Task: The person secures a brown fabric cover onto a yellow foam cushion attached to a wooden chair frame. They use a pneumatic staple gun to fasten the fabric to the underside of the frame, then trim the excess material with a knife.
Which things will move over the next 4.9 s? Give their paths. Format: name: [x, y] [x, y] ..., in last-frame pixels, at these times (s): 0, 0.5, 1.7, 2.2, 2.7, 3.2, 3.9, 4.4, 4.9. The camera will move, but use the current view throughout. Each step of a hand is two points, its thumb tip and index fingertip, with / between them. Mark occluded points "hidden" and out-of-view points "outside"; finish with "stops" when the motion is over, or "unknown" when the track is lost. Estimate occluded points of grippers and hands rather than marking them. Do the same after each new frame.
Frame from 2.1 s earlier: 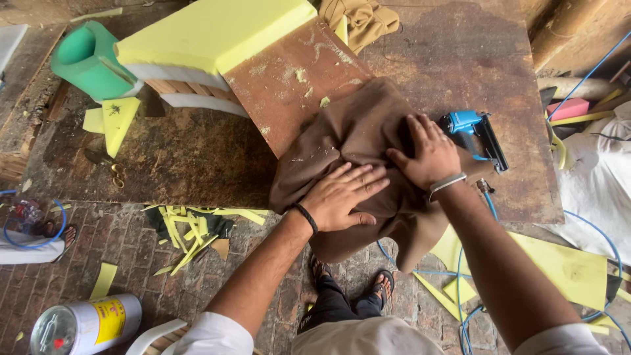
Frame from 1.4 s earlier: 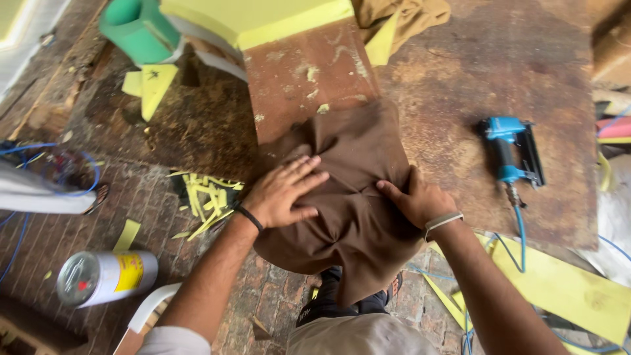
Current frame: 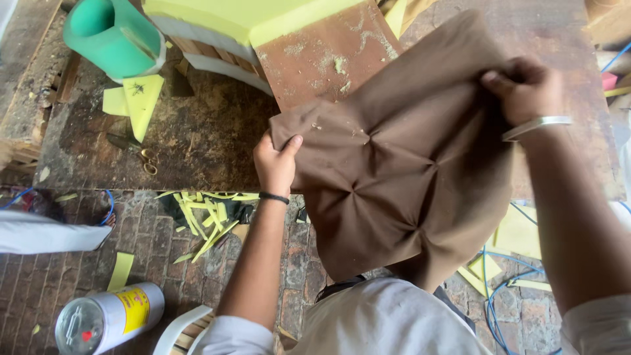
brown tufted fabric cover: [399, 163] [402, 181] [396, 193] [374, 202] [390, 174] [379, 176] [395, 164] [371, 167] [387, 176]
left hand: [298, 139]/[290, 131] [317, 192]/[313, 204] [290, 180]/[289, 177] [262, 189]/[261, 189] [287, 177]/[269, 172] [271, 215]/[265, 213] [348, 110]/[336, 104] [443, 155]/[423, 149] [406, 147]/[412, 144]
right hand: [485, 83]/[492, 81] [482, 141]/[467, 147] [482, 128]/[479, 101] [433, 161]/[422, 145] [483, 141]/[479, 141] [486, 172]/[486, 167] [461, 128]/[466, 123] [446, 169]/[430, 155] [452, 170]/[431, 140]

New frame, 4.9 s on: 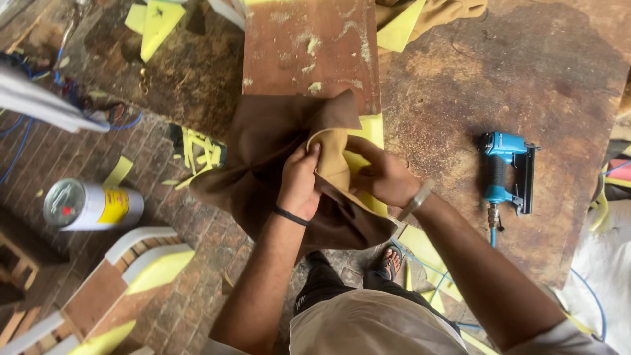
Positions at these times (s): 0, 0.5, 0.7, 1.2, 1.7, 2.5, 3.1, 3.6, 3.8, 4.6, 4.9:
brown tufted fabric cover: [291, 168] [302, 168] [298, 164] [296, 174] [292, 182] [297, 173] [296, 167] [295, 171] [291, 171] [290, 179] [291, 178]
blue pneumatic staple gun: [507, 170] [507, 170] [507, 170] [507, 170] [507, 170] [507, 170] [507, 170] [507, 170] [507, 170] [503, 158] [465, 164]
left hand: [316, 145]/[327, 145] [334, 176]/[306, 154] [352, 179]/[330, 160] [339, 258]/[343, 254] [359, 198]/[344, 186] [361, 187]/[355, 185] [363, 188]/[361, 184] [361, 188]/[358, 186] stops
right hand: [360, 182]/[352, 147] [392, 181]/[387, 183] [409, 180]/[404, 177] [428, 174]/[424, 170] [463, 170]/[460, 168] [371, 184]/[369, 179] [391, 185]/[389, 182] [403, 184]/[401, 181] [402, 187]/[399, 186] [482, 169]/[518, 152] [466, 181]/[461, 159]

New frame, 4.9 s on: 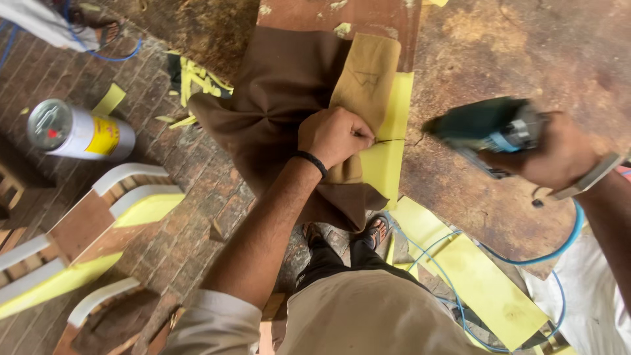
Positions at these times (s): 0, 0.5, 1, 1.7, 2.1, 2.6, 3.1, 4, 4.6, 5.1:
blue pneumatic staple gun: [493, 133] [416, 125] [413, 121] [416, 119] [392, 114] [416, 117] [414, 125] [422, 130] [409, 127] [504, 148]
right hand: [487, 154]/[489, 130] [440, 150]/[452, 135] [434, 146]/[450, 143] [437, 149]/[451, 136] [420, 143]/[435, 133] [435, 148]/[450, 144] [436, 154]/[450, 141] [442, 157]/[458, 140] [441, 155]/[456, 144] [496, 171]/[505, 154]

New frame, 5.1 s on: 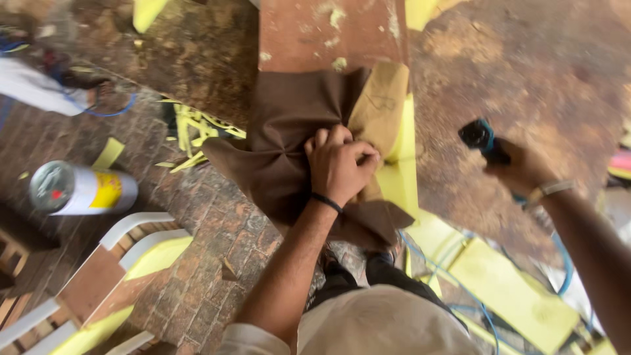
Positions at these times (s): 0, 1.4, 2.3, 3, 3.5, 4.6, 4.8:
brown tufted fabric cover: [308, 146] [300, 119] [318, 130] [341, 134] [345, 129] [311, 137] [309, 125]
blue pneumatic staple gun: [491, 148] outside stops
left hand: [374, 154]/[367, 151] [212, 129]/[235, 139] [250, 137]/[262, 119] [248, 70]/[260, 55] [316, 120]/[324, 115] [236, 41]/[254, 35] [240, 100]/[252, 99]
right hand: [484, 170]/[487, 154] [226, 160]/[256, 127] [284, 148]/[309, 140] [313, 137]/[326, 138] [256, 140]/[276, 130] [235, 259]/[256, 258] [226, 175]/[261, 157]

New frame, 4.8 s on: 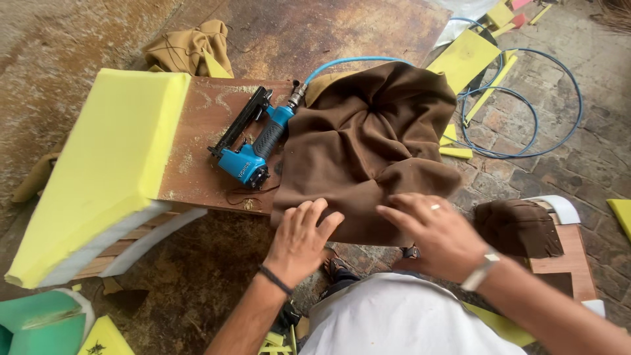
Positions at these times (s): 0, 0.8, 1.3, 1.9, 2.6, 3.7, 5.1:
brown tufted fabric cover: [367, 153] [373, 132] [377, 133] [377, 128] [381, 125] [384, 120] [379, 118]
blue pneumatic staple gun: [250, 140] [250, 140] [250, 140] [250, 140] [250, 140] [250, 140] [395, 158]
left hand: [319, 234]/[329, 212] [354, 204]/[351, 203] [361, 188]/[360, 188] [360, 207]/[358, 202] [375, 197]/[360, 186] [370, 179]/[375, 172] [377, 183]/[381, 178]
right hand: [404, 255]/[392, 206] [377, 183]/[376, 158] [377, 158]/[370, 145] [370, 183]/[372, 154] [374, 176]/[381, 148] [399, 184]/[392, 137] [412, 185]/[421, 166]

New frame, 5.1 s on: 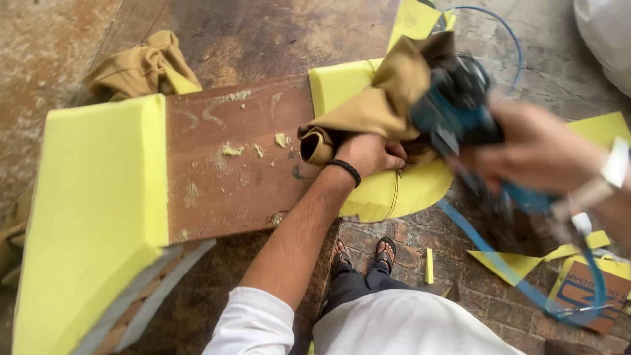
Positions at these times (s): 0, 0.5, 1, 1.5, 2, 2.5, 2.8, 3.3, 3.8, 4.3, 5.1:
brown tufted fabric cover: [385, 101] [390, 102] [385, 101] [387, 100] [401, 108] [400, 107] [392, 104] [390, 114] [395, 110] [390, 103] [396, 110]
blue pneumatic staple gun: [473, 133] [437, 190] [426, 179] [426, 182] [458, 210] [428, 197] [445, 207] [447, 211] [438, 193] [429, 178] [557, 235]
left hand: [401, 168]/[402, 162] [396, 165]/[399, 160] [379, 173]/[384, 160] [387, 166]/[392, 156] [393, 164]/[401, 159] [395, 165]/[399, 157] [404, 165]/[414, 119] [414, 168]/[410, 157] [407, 150]/[414, 141] [402, 143]/[407, 128] [406, 153]/[413, 118]
right hand: [461, 159]/[460, 137] [426, 203]/[436, 210] [425, 188]/[441, 200] [425, 201]/[437, 210] [442, 216]/[451, 225] [418, 214]/[429, 224] [431, 222]/[437, 221] [434, 230]/[443, 239] [428, 207]/[441, 219] [419, 198]/[437, 212] [532, 259]/[541, 264]

